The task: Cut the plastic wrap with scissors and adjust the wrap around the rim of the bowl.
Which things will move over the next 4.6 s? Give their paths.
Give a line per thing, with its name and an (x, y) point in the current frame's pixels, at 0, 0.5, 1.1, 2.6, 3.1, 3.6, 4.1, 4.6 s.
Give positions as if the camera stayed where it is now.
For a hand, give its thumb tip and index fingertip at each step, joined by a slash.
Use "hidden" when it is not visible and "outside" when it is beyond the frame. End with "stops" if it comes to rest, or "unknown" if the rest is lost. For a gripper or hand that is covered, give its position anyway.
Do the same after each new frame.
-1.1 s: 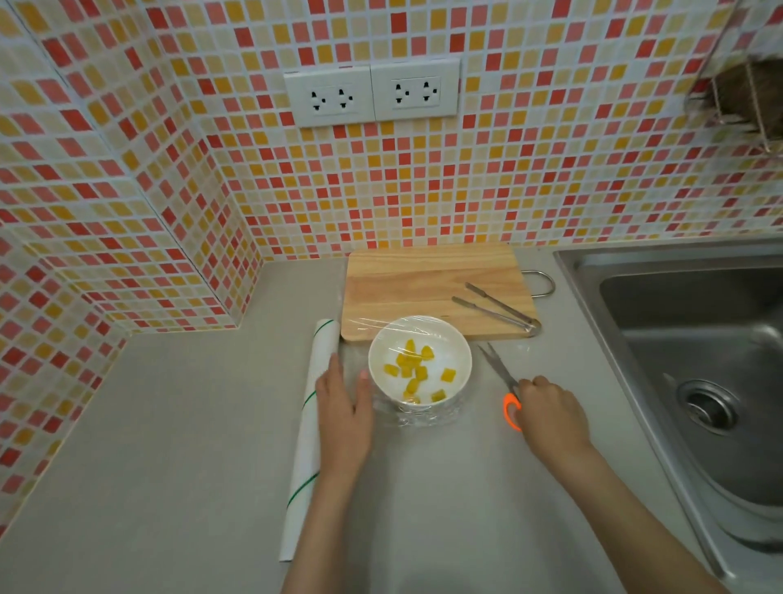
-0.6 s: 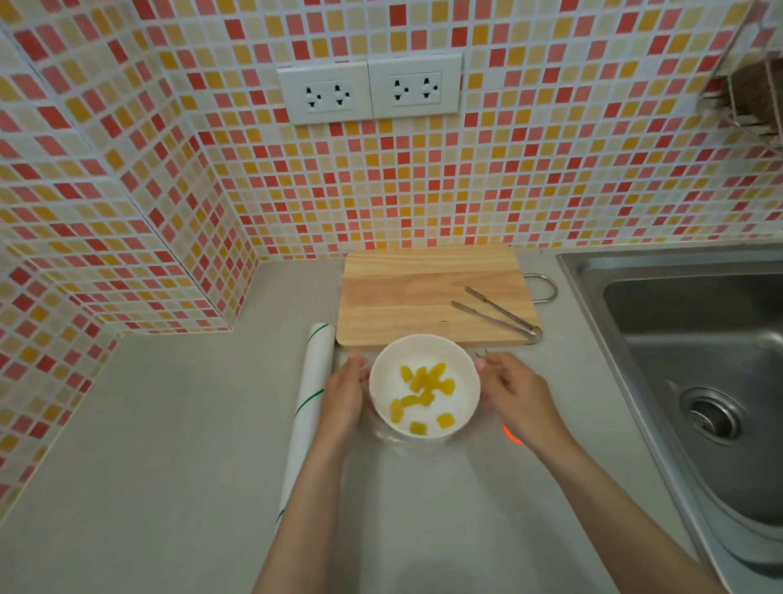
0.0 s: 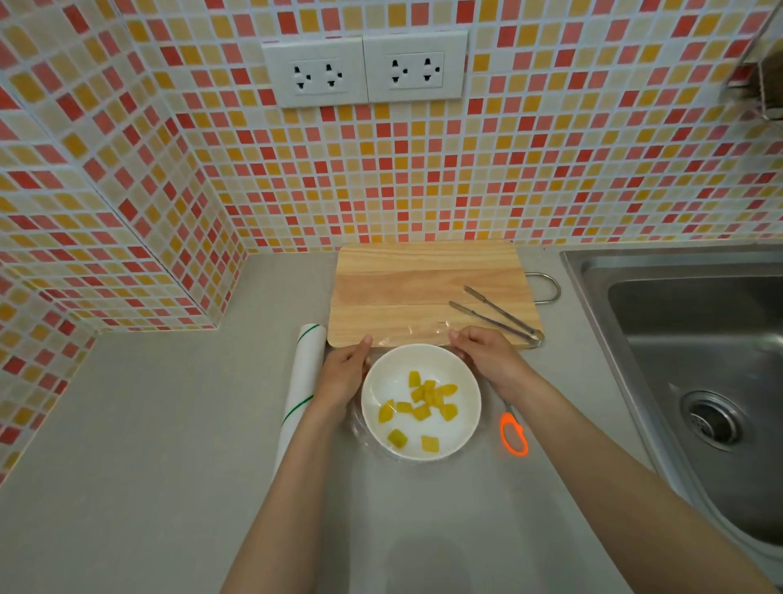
white bowl of yellow fruit cubes: (421, 402) (419, 405) (419, 409) (422, 397) (424, 401) (430, 398) (439, 399) (440, 397)
clear plastic wrap sheet: (418, 394) (419, 405) (419, 409) (422, 397) (424, 400) (430, 397) (439, 398) (440, 396)
left hand: (370, 336)/(367, 369) (382, 348)/(382, 374) (353, 342)/(362, 342) (362, 377)/(365, 354) (358, 379)/(377, 360) (369, 370)/(394, 357) (375, 362)/(403, 344) (381, 362)/(399, 344)
right hand: (448, 332)/(456, 354) (446, 366)/(443, 354) (459, 355)/(452, 356) (471, 317)/(429, 329) (518, 345)/(489, 335) (491, 361)/(466, 345) (489, 349)/(460, 344) (482, 348)/(457, 344)

